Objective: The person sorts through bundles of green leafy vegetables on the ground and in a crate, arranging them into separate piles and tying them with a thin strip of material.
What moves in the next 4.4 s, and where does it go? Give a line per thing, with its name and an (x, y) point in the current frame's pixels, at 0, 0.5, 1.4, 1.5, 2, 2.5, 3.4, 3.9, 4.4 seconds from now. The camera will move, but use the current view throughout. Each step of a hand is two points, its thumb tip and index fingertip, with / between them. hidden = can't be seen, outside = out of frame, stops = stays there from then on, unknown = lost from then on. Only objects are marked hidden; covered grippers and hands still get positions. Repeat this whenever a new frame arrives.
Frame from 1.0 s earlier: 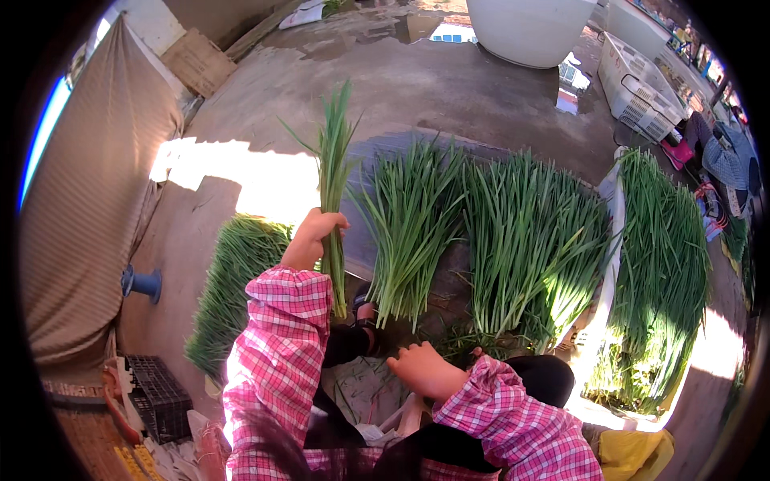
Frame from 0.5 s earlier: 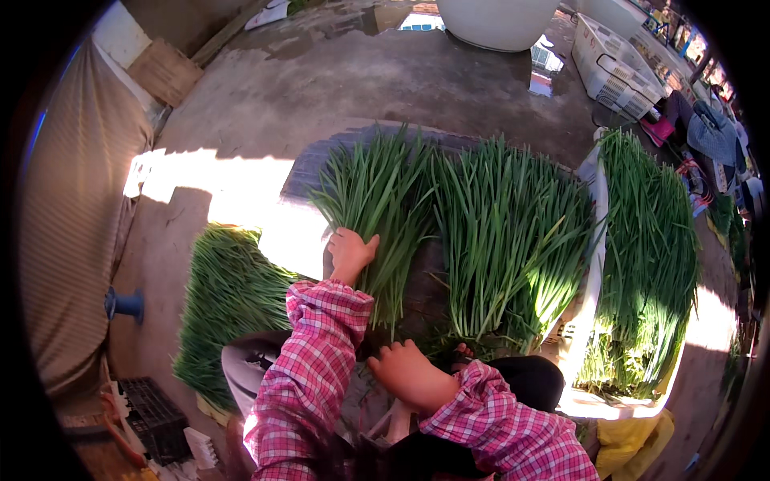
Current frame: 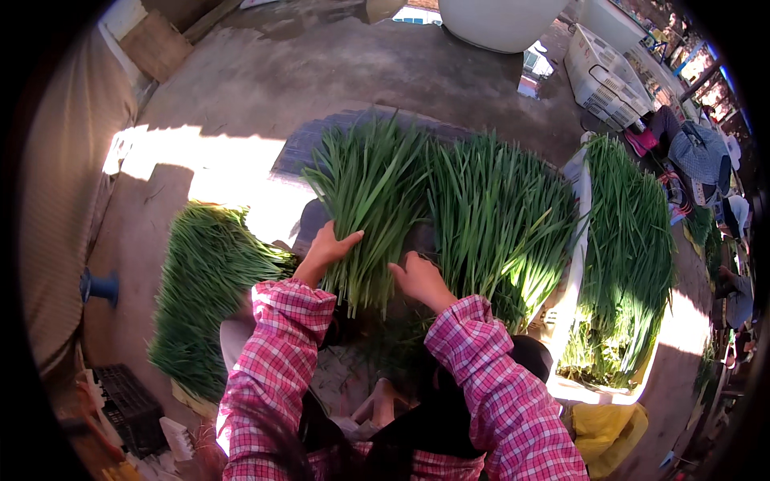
loose bundle of green chives: (368, 204) (361, 195) (339, 193) (340, 192) (343, 192) (327, 193) (310, 213) stops
fanned bunch of long green chives: hidden hidden hidden hidden hidden hidden (493, 212) (497, 204) (580, 207)
left hand: (362, 233)/(344, 223) (350, 225)/(332, 220) (313, 207)/(290, 210) (313, 207)/(290, 210) (314, 202)/(289, 202) (321, 186)/(298, 178) (359, 220)/(341, 206) (374, 225)/(358, 214) (379, 233)/(363, 221)
right hand: (394, 266)/(412, 264) (367, 240)/(376, 243) (438, 265)/(433, 254) (440, 264)/(436, 253) (494, 283)/(508, 277) (441, 296)/(468, 274) (487, 266)/(504, 243) (518, 248)/(523, 251) (616, 282)/(609, 279)

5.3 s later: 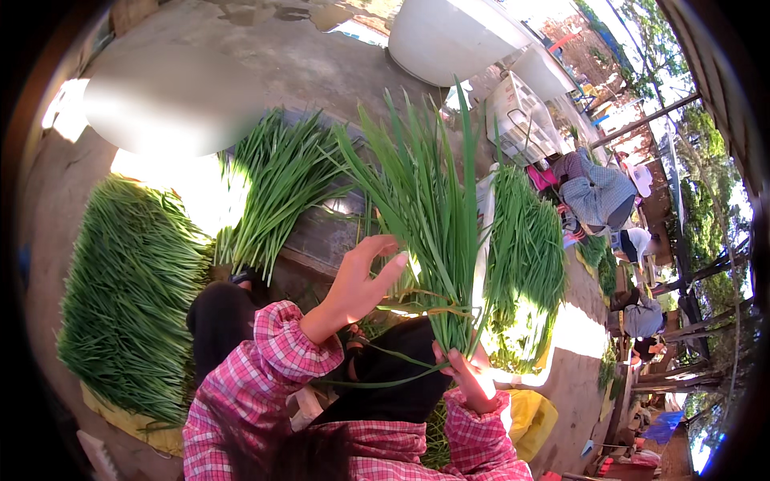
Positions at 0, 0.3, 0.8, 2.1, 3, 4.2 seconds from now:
fanned bunch of long green chives: (433, 228) (407, 238) (383, 231) (354, 208) (346, 211) (350, 215)
left hand: (402, 258)/(396, 250) (384, 250)/(392, 243) (302, 244)/(373, 243) (370, 252)/(381, 233) (352, 245)/(361, 232) (361, 245)/(373, 233)
right hand: (451, 349)/(446, 327) (423, 362)/(425, 332) (397, 362)/(401, 327) (364, 354)/(388, 312) stops

